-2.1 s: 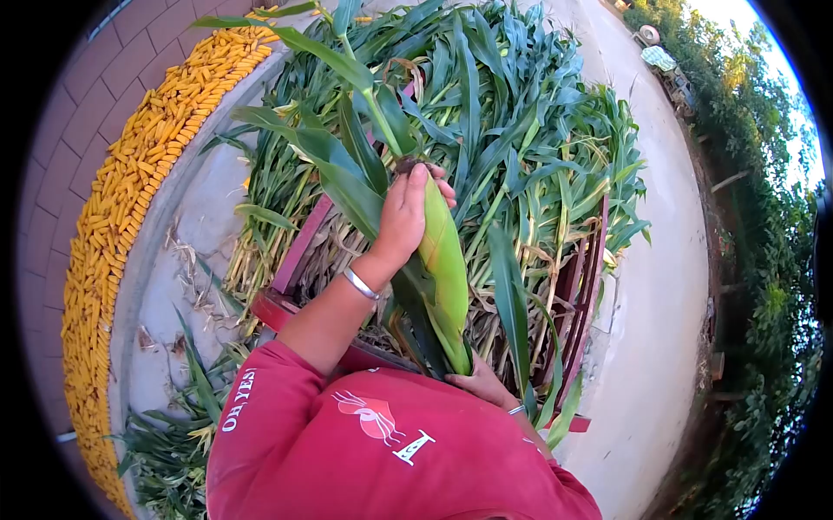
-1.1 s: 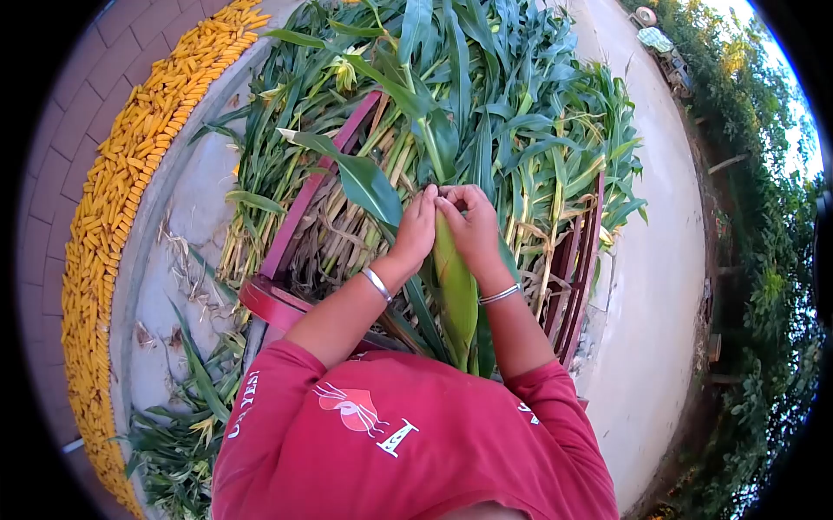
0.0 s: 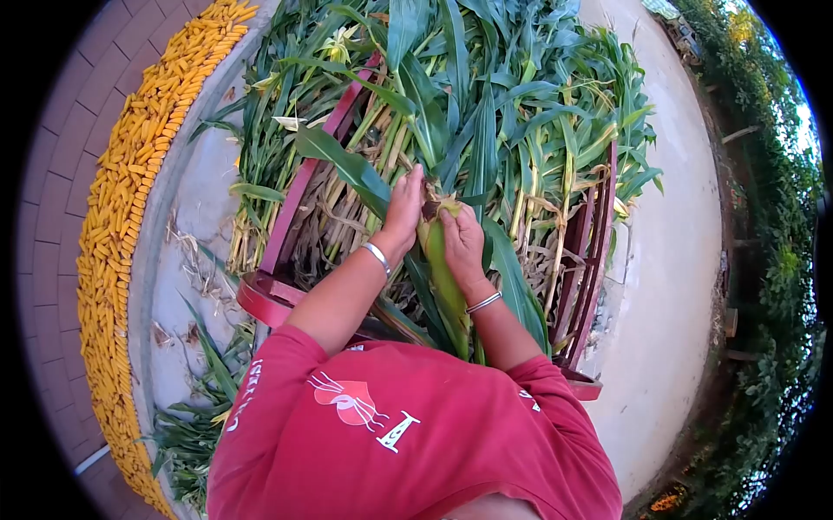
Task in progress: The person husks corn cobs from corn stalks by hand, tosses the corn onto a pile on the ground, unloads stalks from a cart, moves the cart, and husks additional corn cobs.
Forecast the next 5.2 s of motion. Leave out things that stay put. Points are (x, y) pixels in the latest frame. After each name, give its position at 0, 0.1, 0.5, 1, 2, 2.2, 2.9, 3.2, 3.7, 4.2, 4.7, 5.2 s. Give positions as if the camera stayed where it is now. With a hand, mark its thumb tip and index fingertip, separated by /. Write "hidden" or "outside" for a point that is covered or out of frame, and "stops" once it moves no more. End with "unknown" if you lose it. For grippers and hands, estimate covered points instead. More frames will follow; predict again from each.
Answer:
corn cob: (442, 266) (442, 268) (387, 213) (394, 201) (420, 168) (416, 197) (384, 201) (389, 194) (366, 185) (400, 214) (417, 211) (434, 217)
leafy corn stalk: (427, 169) (426, 165) (396, 252) (413, 261) (412, 243) (396, 258) (415, 259) (417, 256) (412, 240) (446, 275) (461, 236) (438, 230)
left hand: (419, 170)/(432, 179) (434, 183)/(437, 191) (343, 112)/(358, 124) (343, 133)/(364, 133) (364, 209)/(375, 230) (368, 288)/(372, 310) (396, 239)/(391, 222) (401, 227)/(395, 208) (381, 180)/(385, 182) (403, 195)/(415, 209) (432, 217)/(434, 214) (449, 210)/(450, 212)
right hand: (441, 213)/(441, 205) (447, 209)/(444, 202) (470, 314)/(450, 314) (444, 227)/(451, 199) (403, 157)/(410, 145) (401, 168)/(411, 153) (378, 154)/(370, 156) (386, 140)/(372, 148) (436, 185)/(432, 204) (478, 305)/(474, 324) (501, 274)/(501, 250) (438, 311)/(430, 282)

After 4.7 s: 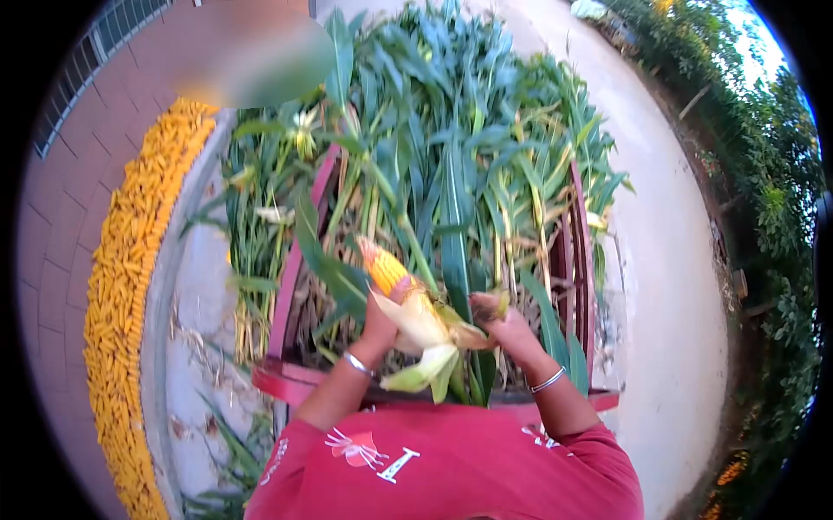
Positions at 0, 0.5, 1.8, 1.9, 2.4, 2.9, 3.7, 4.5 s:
corn cob: (394, 279) (407, 282) (374, 261) (357, 257) (345, 249) (319, 242) (338, 237) (297, 239)
leafy corn stalk: (436, 292) (414, 292) (373, 333) (372, 335) (386, 345) (360, 331) (376, 326) (346, 333)
left hand: (408, 282)/(410, 279) (418, 273)/(420, 275) (387, 234)/(388, 234) (370, 232)/(368, 229) (358, 231)/(357, 223) (304, 202)/(320, 211) (343, 223)/(357, 231) (297, 235)/(314, 229)
right hand: (477, 316)/(474, 296) (430, 361)/(419, 338) (403, 355)/(396, 335) (397, 346)/(388, 327) (369, 323)/(372, 263) (365, 301)/(373, 278) (368, 292)/(382, 287) (372, 319)/(380, 283)

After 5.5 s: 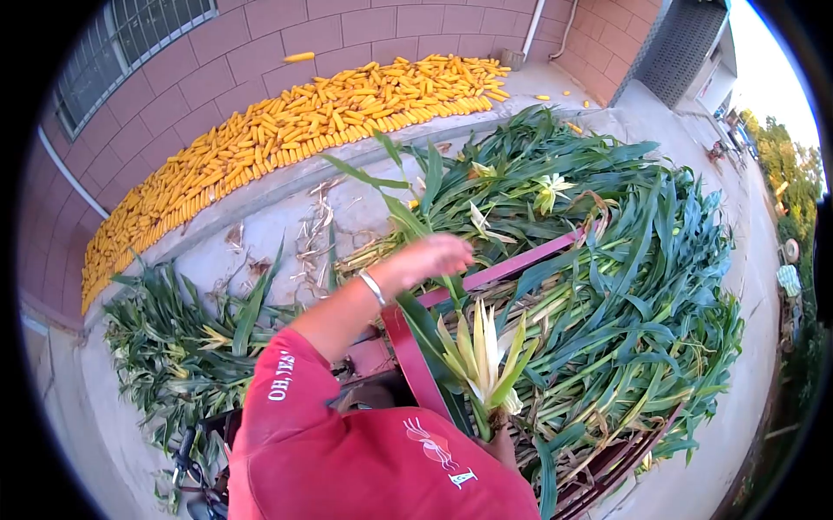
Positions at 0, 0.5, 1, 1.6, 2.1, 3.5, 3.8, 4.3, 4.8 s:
leafy corn stalk: (479, 377) (575, 319) (616, 258) (660, 297) (657, 283) (636, 274) (596, 254) (524, 169) (488, 200)
left hand: (466, 250)/(471, 251) (520, 397)/(518, 390) (588, 438)/(584, 443) (670, 324)/(663, 332) (603, 354)/(596, 330) (622, 328)/(620, 312) (550, 310)/(546, 308) (366, 195)/(366, 184) (483, 331)/(482, 326)
right hand: (473, 437)/(499, 418) (565, 361)/(569, 366) (624, 264)/(634, 254) (602, 484)/(601, 482) (656, 281)/(649, 286) (576, 416)/(566, 416) (521, 323)/(512, 325) (524, 377)/(515, 378) (526, 433)/(521, 437)

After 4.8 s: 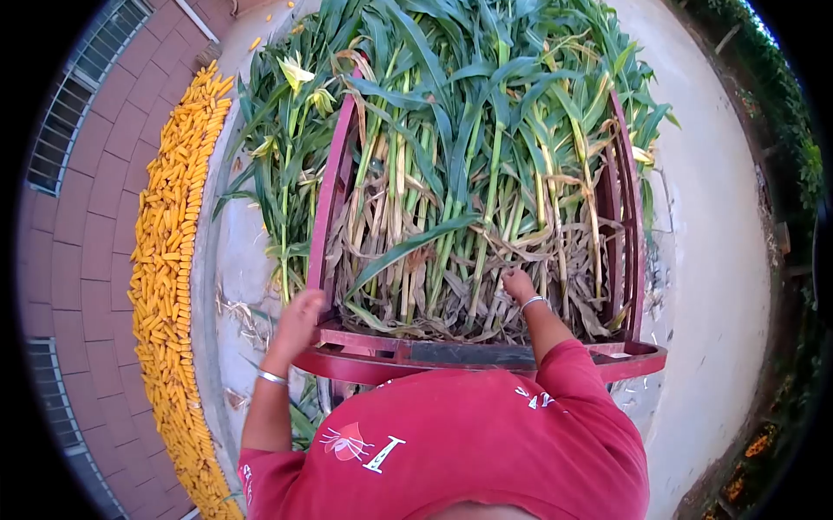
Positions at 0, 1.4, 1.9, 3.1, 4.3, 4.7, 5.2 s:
leafy corn stalk: (496, 149) (506, 94) (521, 54) (304, 483) hidden hidden (311, 419)
corn cob: hidden hidden hidden hidden (619, 12) (296, 138) (140, 318)
left hand: (320, 301)/(322, 294) (364, 331)/(360, 334) (365, 338)/(360, 340) (407, 318)/(411, 320) (641, 397)/(647, 374) (402, 481)/(517, 337) (417, 361)/(420, 362)
right hand: (505, 274)/(506, 281) (474, 238)/(489, 234) (487, 236)/(507, 220) (525, 402)/(543, 368) (566, 433)/(577, 418) (567, 439)/(573, 429) (620, 397)/(622, 393)

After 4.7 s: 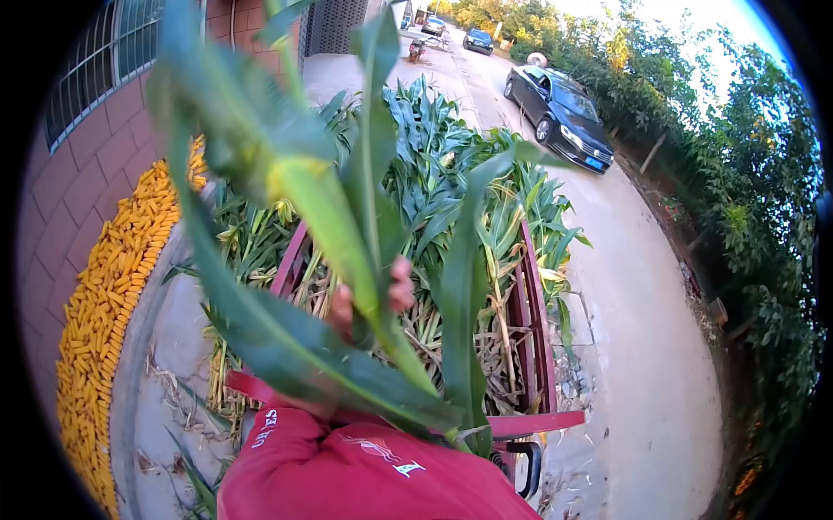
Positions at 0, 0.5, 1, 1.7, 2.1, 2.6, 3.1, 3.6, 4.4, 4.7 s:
leafy corn stalk: (371, 305) (297, 303) (297, 302) (330, 291) (323, 280) (315, 287) (327, 285) (327, 288) (326, 291) (326, 296)
corn cob: (306, 195) (179, 235) (229, 253) (371, 355) (362, 333) (363, 312) (382, 328) stops
left hand: (348, 298)/(403, 238) (352, 321)/(353, 326) (381, 372)/(384, 373) (306, 368)/(306, 362) (349, 267)/(352, 251) (371, 277)/(358, 257) (348, 274)/(366, 266) (352, 272)/(372, 268) (366, 277)/(381, 279) (360, 271)/(372, 282)
right hand: (496, 495)/(501, 486) (542, 450)/(544, 448) (308, 339)/(319, 284) (382, 364)/(370, 358) (397, 368)/(388, 363) (491, 291)/(493, 266) (363, 281)/(364, 271) (365, 281)/(372, 272) (376, 289)/(384, 288) (415, 346)/(418, 346)

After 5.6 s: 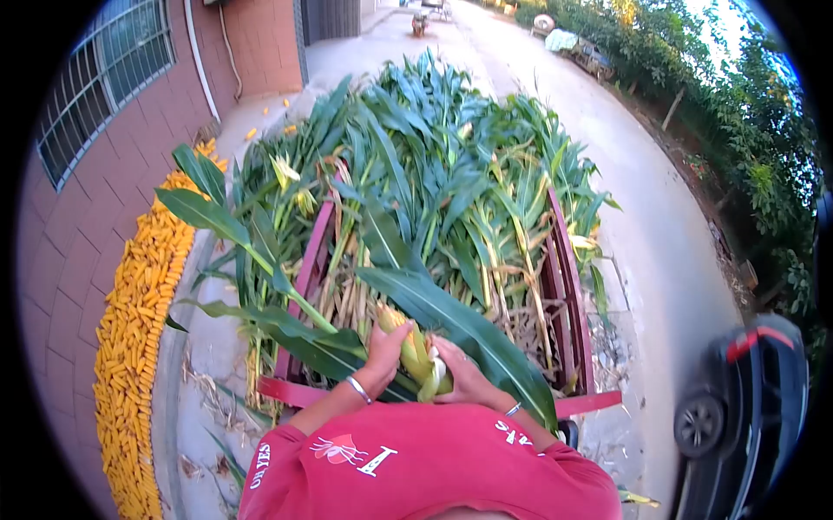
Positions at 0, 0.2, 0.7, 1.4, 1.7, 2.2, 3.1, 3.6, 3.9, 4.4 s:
leafy corn stalk: (351, 348) (345, 348) (334, 316) (328, 331) (325, 324) (313, 318) (316, 312) (311, 325) (334, 353) (336, 337)
corn cob: (411, 348) (413, 355) (379, 318) (366, 334) (367, 335) (368, 334) (369, 339) (373, 331) (372, 315) (351, 328)
left hand: (411, 324)/(403, 315) (414, 324)/(406, 316) (383, 268)/(371, 260) (364, 276)/(356, 265) (363, 291)/(350, 273) (351, 284)/(346, 275) (329, 302)/(342, 291) (323, 311)/(328, 321) (331, 408)/(339, 426) (343, 382)/(341, 388)
right hand: (432, 396)/(435, 342) (423, 370)/(421, 342) (389, 307)/(385, 323) (420, 428)/(412, 432) (416, 433)/(408, 426) (363, 335)/(366, 308) (359, 345)/(364, 311) (351, 313)/(359, 295) (356, 282)/(361, 275) (332, 279)/(328, 277)

